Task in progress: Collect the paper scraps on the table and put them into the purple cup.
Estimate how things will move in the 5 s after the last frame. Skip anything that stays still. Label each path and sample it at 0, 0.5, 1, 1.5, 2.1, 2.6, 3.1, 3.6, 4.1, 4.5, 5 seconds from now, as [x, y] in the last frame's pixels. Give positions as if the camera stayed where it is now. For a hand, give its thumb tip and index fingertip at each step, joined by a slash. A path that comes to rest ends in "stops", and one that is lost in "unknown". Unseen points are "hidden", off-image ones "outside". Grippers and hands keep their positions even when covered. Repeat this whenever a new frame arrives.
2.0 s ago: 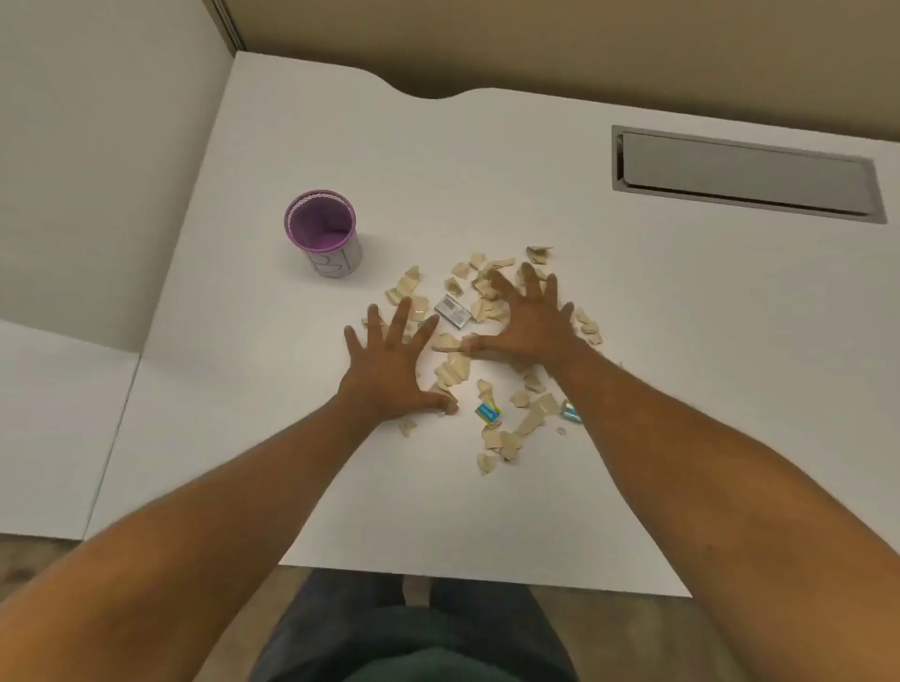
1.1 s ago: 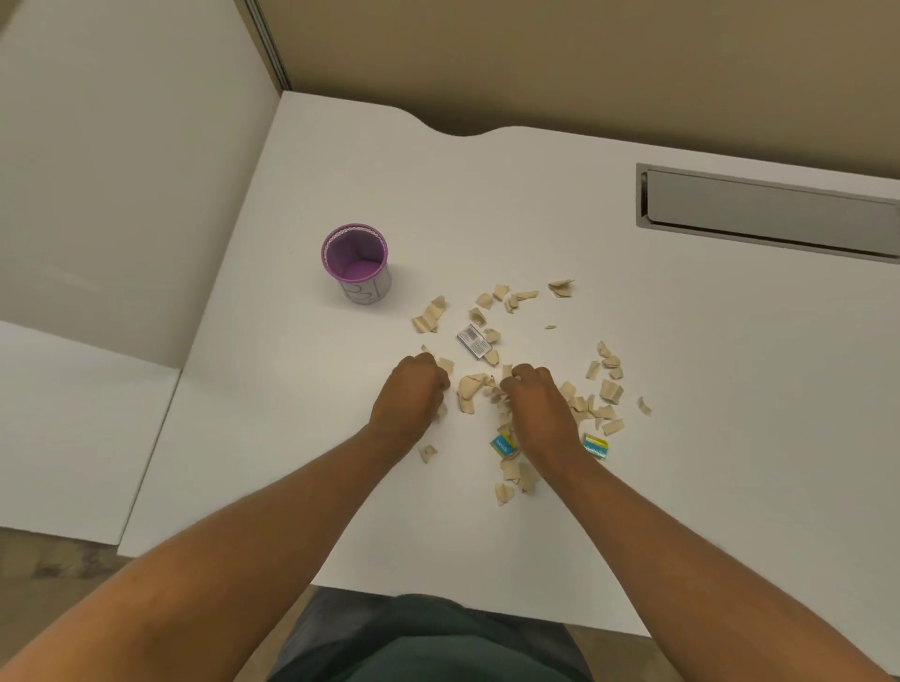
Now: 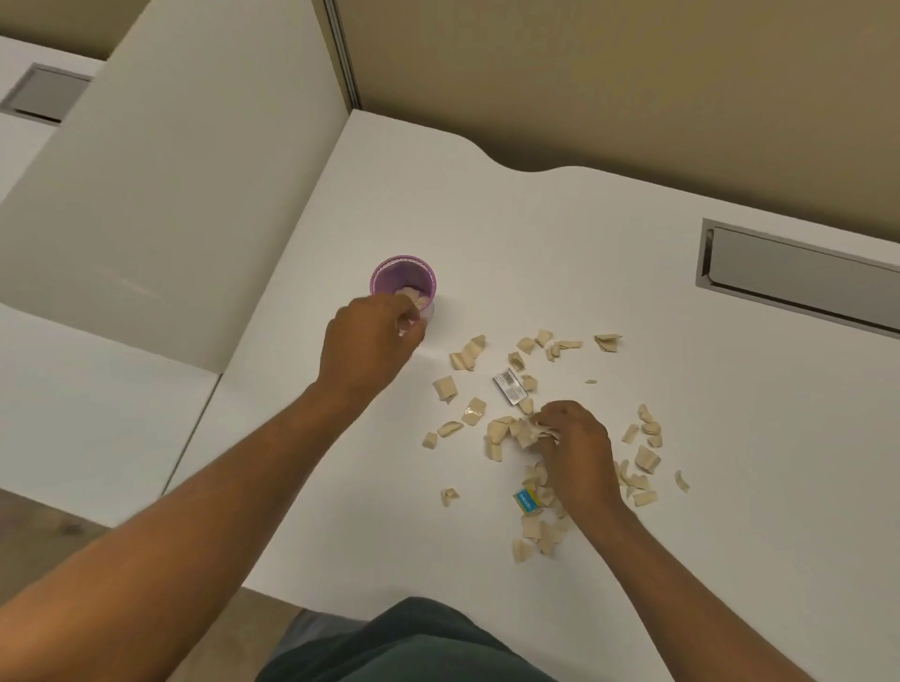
beige paper scraps: [534, 433] [405, 293] [537, 460] [510, 413] [532, 435] [524, 432] [521, 434] [508, 442] [513, 445] [528, 449] [539, 444]
left hand: [420, 320]/[414, 324] [424, 419]/[412, 378] [422, 419]/[419, 388] [487, 448]/[489, 345] [459, 478]/[454, 396] [495, 483]/[496, 411] [506, 468]/[502, 407] [482, 444]/[486, 434] [464, 433]/[475, 422] [419, 319]/[424, 303] [432, 287]/[414, 267]
right hand: [550, 438]/[533, 419] [415, 291]/[400, 280] [425, 282]/[414, 237] [531, 362]/[529, 340] [582, 431]/[603, 403] [531, 439]/[549, 414] [501, 463]/[538, 399] [527, 448]/[517, 426] [529, 441]/[528, 440] stops

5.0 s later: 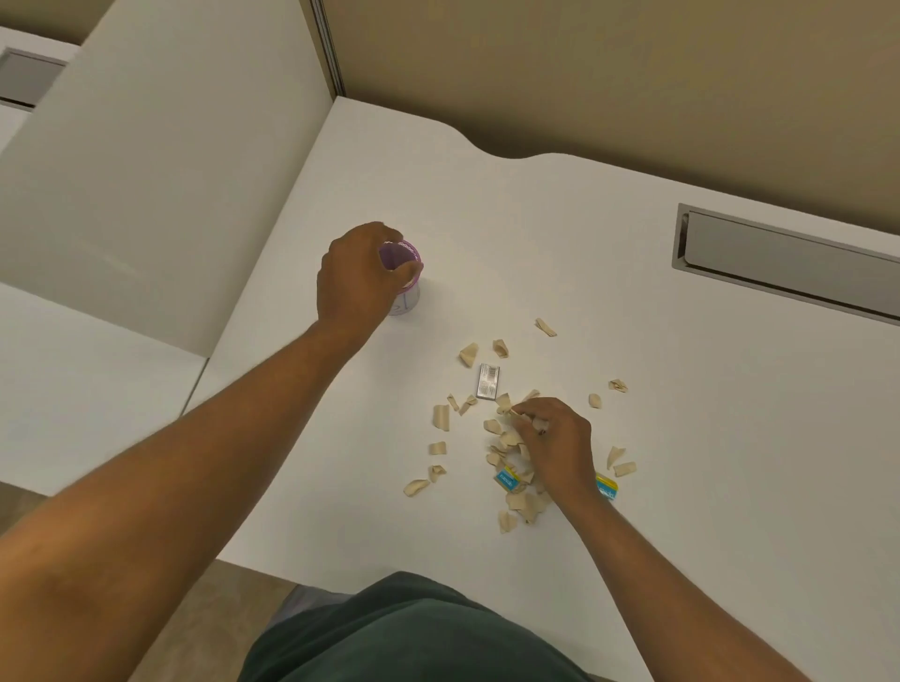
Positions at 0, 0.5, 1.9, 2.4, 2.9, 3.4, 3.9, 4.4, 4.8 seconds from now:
beige paper scraps: [523, 418] [404, 274] [514, 459] [533, 467] [516, 445] [504, 447] [509, 449] [513, 446] [518, 418]
blue and yellow wrapping paper: [506, 480] [506, 480] [506, 480] [506, 480] [490, 455] [483, 447] [455, 378] [405, 270] hidden
left hand: [417, 265]/[399, 245] [415, 422]/[414, 403] [463, 485]/[465, 433] [464, 510]/[459, 427] [479, 486]/[511, 419] [476, 450]/[477, 446] [445, 387]/[447, 377] [401, 282]/[401, 261] [393, 304]/[396, 289]
right hand: [514, 416]/[517, 413] [408, 260]/[408, 254] [523, 429]/[517, 405] [523, 528]/[551, 444] [519, 485]/[520, 401] [526, 468]/[515, 454] [531, 465]/[522, 470] [527, 464]/[516, 458] [512, 425]/[504, 420]

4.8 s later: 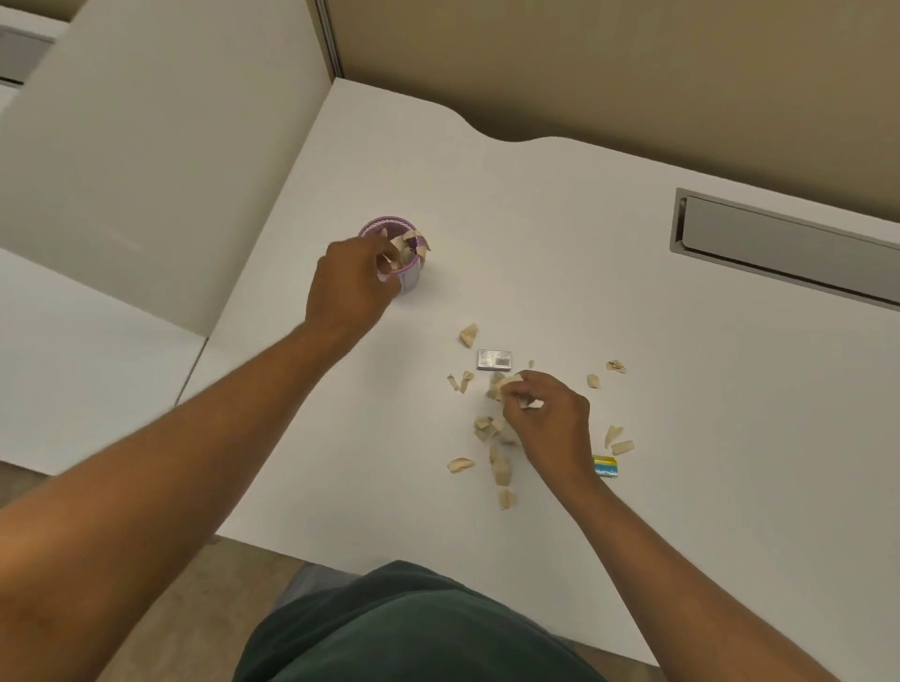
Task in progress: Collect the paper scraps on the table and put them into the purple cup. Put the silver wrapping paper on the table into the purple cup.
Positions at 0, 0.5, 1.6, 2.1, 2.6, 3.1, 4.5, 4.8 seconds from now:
beige paper scraps: [517, 394] [380, 243] [414, 237] [395, 242] [385, 248] [374, 252] [424, 242] [382, 242]
left hand: [394, 279]/[398, 265] [407, 408]/[401, 356] [398, 398]/[400, 354] stops
right hand: [512, 401]/[504, 396] [393, 239]/[384, 244] [423, 244]/[427, 238] [407, 246]/[392, 237] [420, 231]/[398, 214] [390, 253]/[383, 260] [421, 248]/[429, 240] [392, 235]/[389, 238]

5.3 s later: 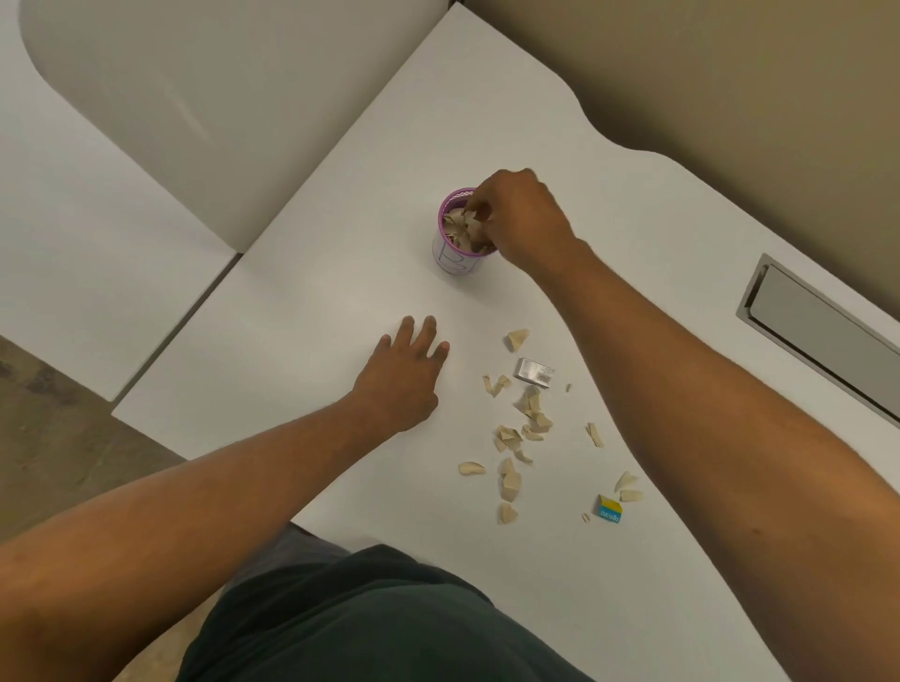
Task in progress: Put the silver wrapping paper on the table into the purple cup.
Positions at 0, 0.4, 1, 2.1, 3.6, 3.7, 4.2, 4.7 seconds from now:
beige paper scraps: [467, 225] [511, 439] [516, 430] [526, 448] [518, 440] [519, 440] [544, 449] [541, 446]
left hand: [427, 388]/[441, 338] [428, 390]/[441, 341] [472, 442]/[480, 398] [500, 452]/[518, 408] [510, 443]/[512, 439] [503, 440]/[507, 435] [500, 362]/[503, 356] [466, 225]/[464, 218]
right hand: [487, 227]/[479, 213] [510, 383]/[512, 349] [588, 424]/[602, 394] [553, 431]/[569, 392] [531, 455]/[524, 441] [540, 453]/[528, 445] [546, 452]/[542, 440] [543, 450]/[539, 437]

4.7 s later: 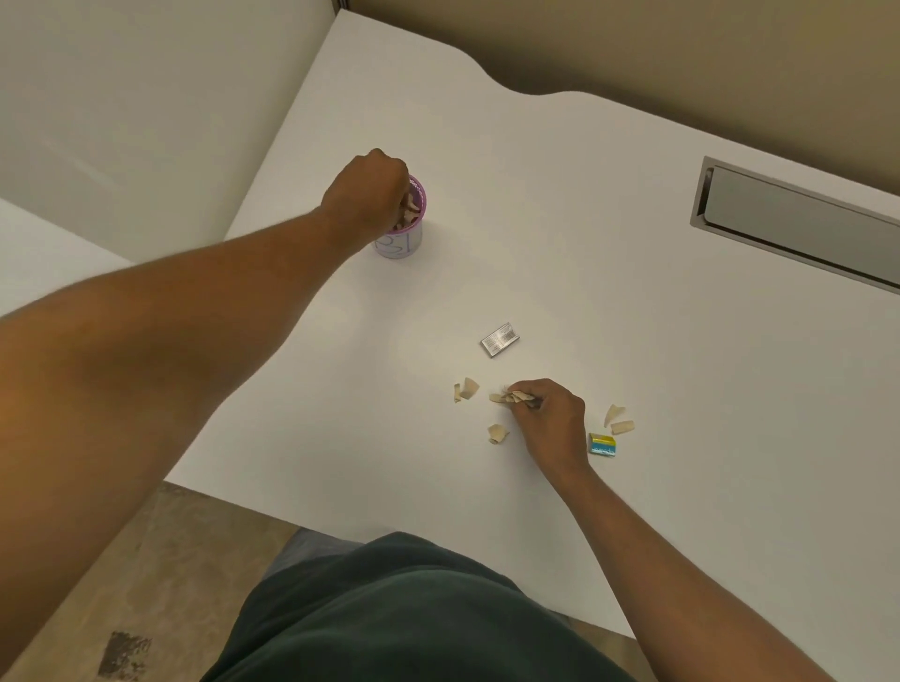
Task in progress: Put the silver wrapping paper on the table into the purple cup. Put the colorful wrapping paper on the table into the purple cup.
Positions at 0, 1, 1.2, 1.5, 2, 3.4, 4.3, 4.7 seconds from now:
beige paper scraps: [515, 398] [450, 330] [375, 225] [324, 195] [321, 192] [549, 440] stops
left hand: [385, 207]/[382, 201] [381, 194]/[393, 187] [386, 274]/[385, 266] [396, 362]/[395, 322] [399, 361]/[395, 326] [474, 434]/[478, 380] [482, 442]/[494, 389] [495, 440]/[510, 394]
right hand: [519, 402]/[512, 390] [493, 346]/[480, 334] [444, 252]/[429, 239] [398, 206]/[387, 205] [392, 218]/[386, 202] [631, 433]/[627, 404] [579, 488]/[591, 458] [539, 444]/[552, 412]

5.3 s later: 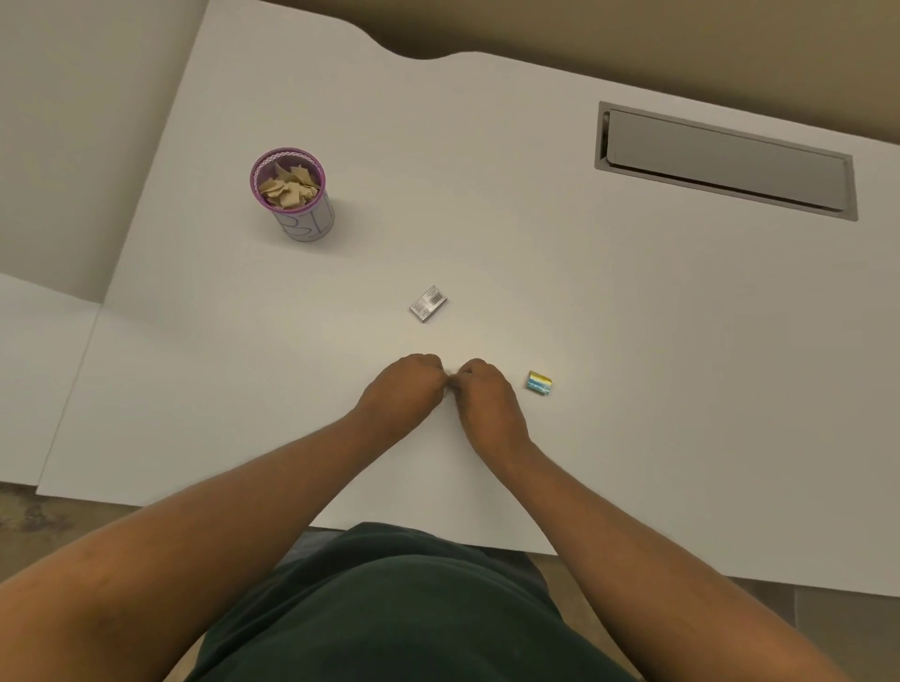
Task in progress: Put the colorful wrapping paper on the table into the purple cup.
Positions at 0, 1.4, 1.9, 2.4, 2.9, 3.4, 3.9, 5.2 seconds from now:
beige paper scraps: [450, 380] [439, 366] [432, 368] [432, 368] [430, 377] [307, 189] [278, 186] hidden
silver wrapping paper: [427, 304] [427, 304] [427, 304] [427, 304] [427, 304] [427, 304] [427, 304] [305, 186]
blue and yellow striped wrapping paper: [539, 382] [539, 382] [539, 382] [539, 382] [539, 382] [539, 382] [539, 382] [451, 362]
left hand: [434, 377]/[426, 386] [281, 187]/[275, 179] [341, 330]/[346, 314] [378, 404]/[360, 334] [387, 420]/[360, 335] [390, 423]/[364, 334] [390, 423]/[364, 334] [309, 199]/[303, 168]
right hand: [461, 383]/[452, 382] [454, 365]/[450, 360] [463, 388]/[450, 360] [449, 381]/[433, 349] [435, 383]/[434, 384] [321, 200]/[307, 194] [297, 155]/[285, 159] [445, 368]/[436, 351]

